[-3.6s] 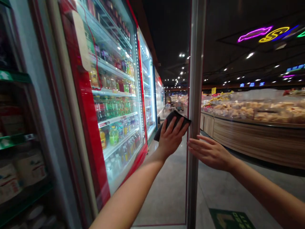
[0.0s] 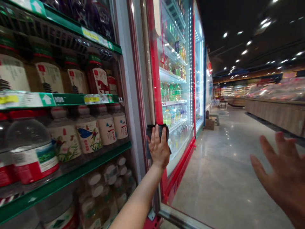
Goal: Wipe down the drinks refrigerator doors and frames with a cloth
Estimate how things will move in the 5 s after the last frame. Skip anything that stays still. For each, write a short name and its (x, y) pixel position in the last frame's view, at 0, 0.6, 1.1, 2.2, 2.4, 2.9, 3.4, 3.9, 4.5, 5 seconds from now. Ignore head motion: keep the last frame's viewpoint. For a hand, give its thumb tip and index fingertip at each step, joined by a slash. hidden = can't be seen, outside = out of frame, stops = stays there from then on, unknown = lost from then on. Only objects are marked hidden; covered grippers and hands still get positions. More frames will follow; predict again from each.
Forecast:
dark grey cleaning cloth: (157, 134) (177, 124) (180, 123) (235, 126) (263, 130) (273, 145) (267, 148) (223, 138) (182, 156) (174, 168)
red-framed glass refrigerator door: hidden (234, 90) (228, 88) (212, 77) (214, 76) (223, 76) (220, 82) (211, 83) (222, 90) (226, 96)
left hand: (164, 142)/(166, 130) (186, 131)/(183, 117) (191, 129)/(187, 114) (243, 138)/(268, 127) (270, 144)/(303, 134) (286, 163)/outside (279, 167)/outside (237, 150)/(245, 136) (194, 159)/(188, 148) (182, 169)/(177, 157)

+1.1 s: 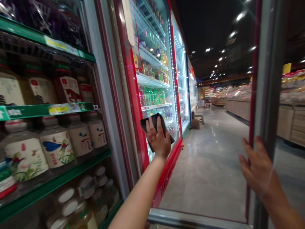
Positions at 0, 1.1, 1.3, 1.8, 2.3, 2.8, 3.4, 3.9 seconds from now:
dark grey cleaning cloth: (156, 129) (200, 128) (222, 130) (231, 142) (229, 144) (194, 139) (161, 160) (155, 173)
red-framed glass refrigerator door: (195, 95) (182, 86) (184, 85) (188, 86) (187, 91) (180, 92) (191, 97) (192, 103)
left hand: (167, 133)/(162, 120) (208, 139)/(223, 128) (227, 141)/(246, 132) (241, 156)/(260, 149) (238, 160)/(256, 154) (206, 149)/(210, 137) (172, 162)/(165, 152) (162, 173)/(157, 162)
right hand: (237, 155)/(242, 139) (251, 161)/(242, 141) (259, 162)/(242, 144) (302, 166)/(276, 149) (284, 163)/(262, 148) (262, 163)/(246, 149) (223, 166)/(216, 153) (205, 172)/(199, 160)

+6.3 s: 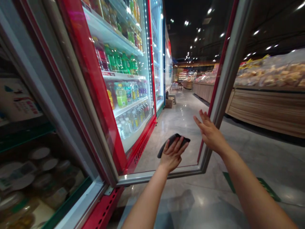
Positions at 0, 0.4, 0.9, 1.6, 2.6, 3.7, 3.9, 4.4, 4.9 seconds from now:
dark grey cleaning cloth: (173, 144) (178, 140) (190, 142) (191, 162) (125, 148) (115, 166) (116, 183) (160, 174) (132, 145)
red-framed glass refrigerator door: (157, 64) (160, 63) (158, 65) (167, 78) (162, 82) (160, 86) (157, 88) (161, 87) (163, 84)
left hand: (178, 151)/(185, 142) (183, 148)/(191, 141) (195, 149)/(202, 142) (194, 167)/(203, 164) (130, 153)/(132, 145) (113, 176)/(122, 167) (118, 191)/(129, 185) (164, 184)/(172, 180) (134, 154)/(139, 146)
right hand: (203, 129)/(192, 116) (206, 129)/(194, 117) (218, 129)/(207, 120) (210, 141)/(199, 133) (174, 156)/(164, 152) (175, 157)/(166, 154) (174, 158)/(165, 155) (173, 155)/(164, 151) (172, 153)/(163, 149)

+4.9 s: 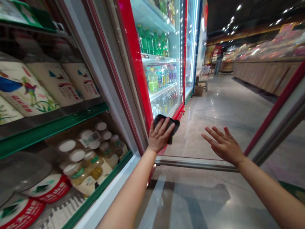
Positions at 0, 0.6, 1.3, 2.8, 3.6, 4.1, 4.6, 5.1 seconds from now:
dark grey cleaning cloth: (166, 127) (192, 134) (202, 152) (226, 161) (277, 112) outside outside outside
red-framed glass refrigerator door: (212, 51) (216, 44) (224, 44) (224, 40) outside outside outside outside
left hand: (168, 135)/(174, 129) (188, 144)/(200, 140) (207, 160)/(220, 160) (231, 169)/(245, 168) (287, 124)/outside outside unknown
right hand: (211, 141)/(203, 135) (224, 141)/(210, 135) (260, 146)/(239, 137) (277, 153)/(261, 150) outside outside outside unknown

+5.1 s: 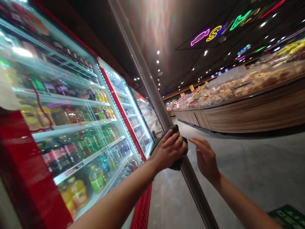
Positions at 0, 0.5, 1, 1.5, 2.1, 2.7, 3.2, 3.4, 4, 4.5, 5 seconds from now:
dark grey cleaning cloth: (171, 145) (137, 84) outside outside hidden hidden hidden hidden hidden hidden hidden
red-framed glass refrigerator door: (95, 146) (49, 87) outside outside hidden hidden hidden hidden hidden hidden hidden
left hand: (185, 155)/(186, 144) (151, 90)/(152, 80) outside outside unknown
right hand: (197, 148)/(188, 140) (157, 92)/(155, 83) (113, 14)/(116, 24) outside unknown

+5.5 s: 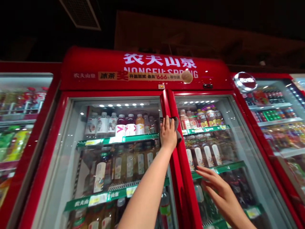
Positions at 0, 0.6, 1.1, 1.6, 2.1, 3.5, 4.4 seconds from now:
dark grey cleaning cloth: (172, 130) (167, 110) (163, 110) (164, 107) (147, 114) (152, 110) (140, 117)
left hand: (174, 131)/(173, 120) (171, 111)/(169, 101) (162, 111)/(162, 105) unknown
right hand: (202, 180)/(195, 173) (199, 178)/(191, 171) (194, 155)/(186, 152) (170, 117)/(163, 103) (147, 123)/(142, 115) (168, 124)/(166, 114) (164, 125)/(159, 120)

